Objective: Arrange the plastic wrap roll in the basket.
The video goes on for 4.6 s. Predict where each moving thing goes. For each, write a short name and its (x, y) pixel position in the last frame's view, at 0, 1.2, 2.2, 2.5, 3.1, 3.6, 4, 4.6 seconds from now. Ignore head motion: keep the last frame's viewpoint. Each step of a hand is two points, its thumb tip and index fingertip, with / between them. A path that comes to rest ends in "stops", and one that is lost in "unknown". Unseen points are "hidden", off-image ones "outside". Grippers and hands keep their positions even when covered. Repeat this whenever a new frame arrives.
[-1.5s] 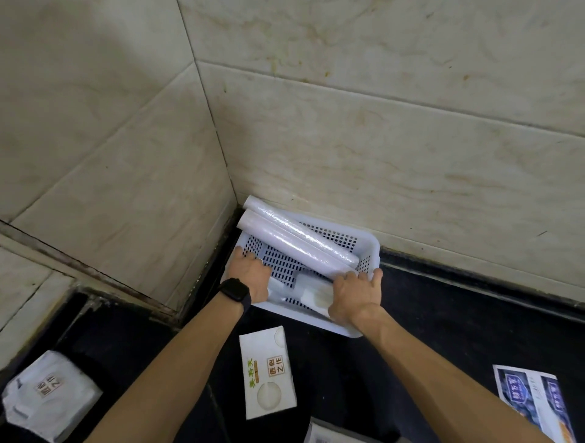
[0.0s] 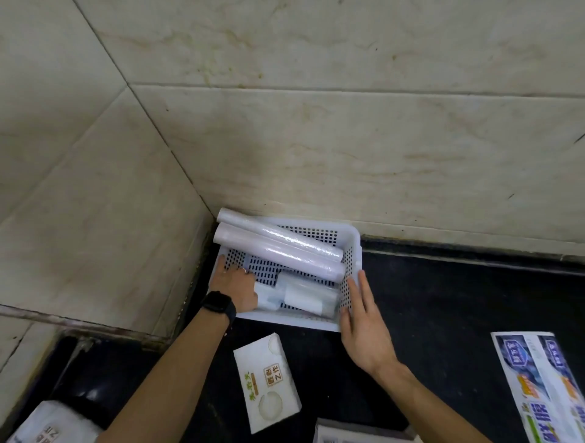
short white plastic roll: (307, 294) (267, 293) hidden hidden hidden hidden hidden hidden
short white plastic roll: (259, 294) (189, 304) (270, 296) (275, 297) (279, 296) (278, 296) stops
left hand: (250, 290)/(247, 286) (186, 309)/(184, 300) (261, 283)/(263, 289) (262, 294)/(269, 280) (273, 299)/(279, 284) (270, 300)/(274, 279) (273, 297)/(282, 280) (255, 291)/(242, 266)
right hand: (343, 309)/(352, 275) (296, 291)/(295, 286) (336, 309)/(335, 298) (338, 309)/(335, 303) (338, 309)/(335, 301) (338, 309)/(335, 299) (337, 307)/(334, 298) (304, 281)/(312, 254)

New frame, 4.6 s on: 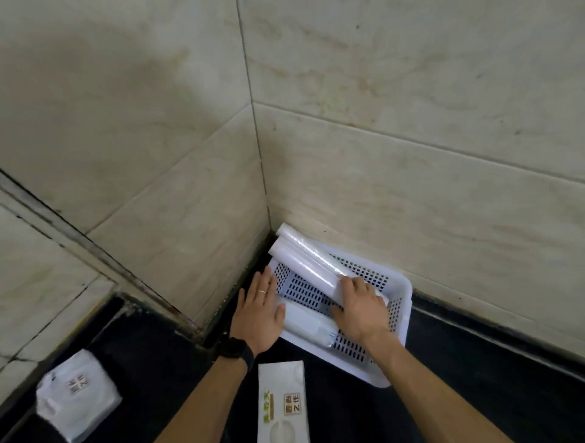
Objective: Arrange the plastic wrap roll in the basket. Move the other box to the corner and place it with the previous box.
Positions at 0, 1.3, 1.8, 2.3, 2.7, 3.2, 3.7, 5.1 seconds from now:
thick pinkish plastic wrap roll: (315, 273) (320, 225) (303, 252) (314, 255) stops
thin long plastic wrap roll: (324, 259) (297, 273) (297, 270) (308, 272) (309, 278) stops
neat white tissue box: (282, 405) (282, 405) (282, 405) (282, 405) (282, 405) (276, 397) (273, 387) (130, 357)
crumpled white tissue pack: (77, 394) (77, 394) (77, 394) (77, 394) (77, 394) (77, 394) (77, 394) (56, 407)
left hand: (281, 303)/(272, 276) (293, 260)/(288, 258) (303, 264)/(296, 263) (304, 261)/(298, 261) (300, 280)/(298, 284) (288, 427)/(268, 402) (304, 429)/(276, 403) (69, 439)/(61, 422)
right hand: (331, 305)/(343, 280) (343, 265)/(347, 243) (340, 284)/(344, 260) (369, 309)/(397, 281) (372, 312)/(394, 287) (366, 428)/(354, 403) outside/(363, 412) (117, 383)/(136, 351)

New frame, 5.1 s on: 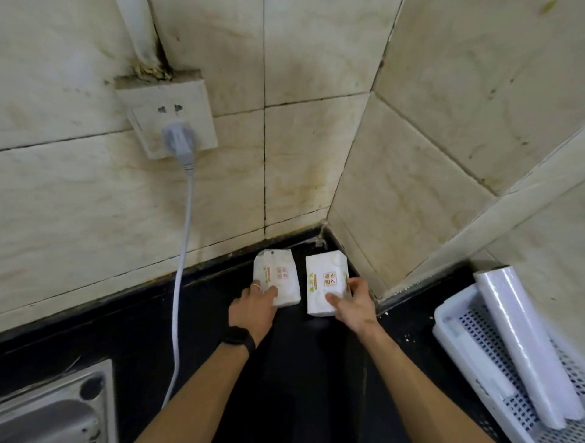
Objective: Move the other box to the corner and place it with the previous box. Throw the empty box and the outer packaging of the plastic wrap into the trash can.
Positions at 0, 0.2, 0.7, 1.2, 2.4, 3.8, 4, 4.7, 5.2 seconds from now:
neat white tissue box: (326, 282) (318, 267) (318, 261) (325, 265) (325, 265) (325, 265) (325, 265) hidden hidden
crumpled white tissue pack: (277, 277) (272, 276) (264, 268) (282, 255) (339, 250) (432, 358) (432, 358) hidden hidden
left hand: (276, 304)/(272, 287) (268, 297)/(264, 292) (264, 287)/(257, 290) (280, 278)/(271, 277) (338, 274)/(330, 254) outside outside outside unknown
right hand: (327, 296)/(344, 285) (330, 277)/(335, 267) (323, 267)/(335, 282) (336, 290)/(348, 283) (351, 372)/(373, 347) outside outside unknown

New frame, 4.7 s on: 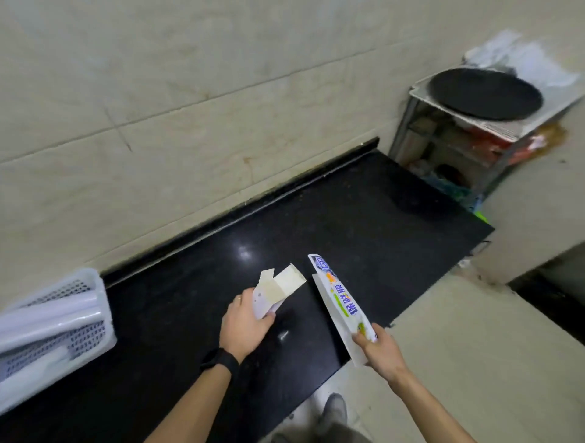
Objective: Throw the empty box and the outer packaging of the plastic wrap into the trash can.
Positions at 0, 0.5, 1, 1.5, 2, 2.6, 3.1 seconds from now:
empty lilac carton: (270, 294) (509, 287) outside outside outside outside outside
printed plastic wrap packaging: (342, 305) (554, 365) outside outside outside outside outside
left hand: (272, 311)/(256, 296) (524, 306)/(494, 288) outside outside outside outside outside
right hand: (354, 337)/(357, 338) (567, 407)/(570, 399) outside outside outside outside outside

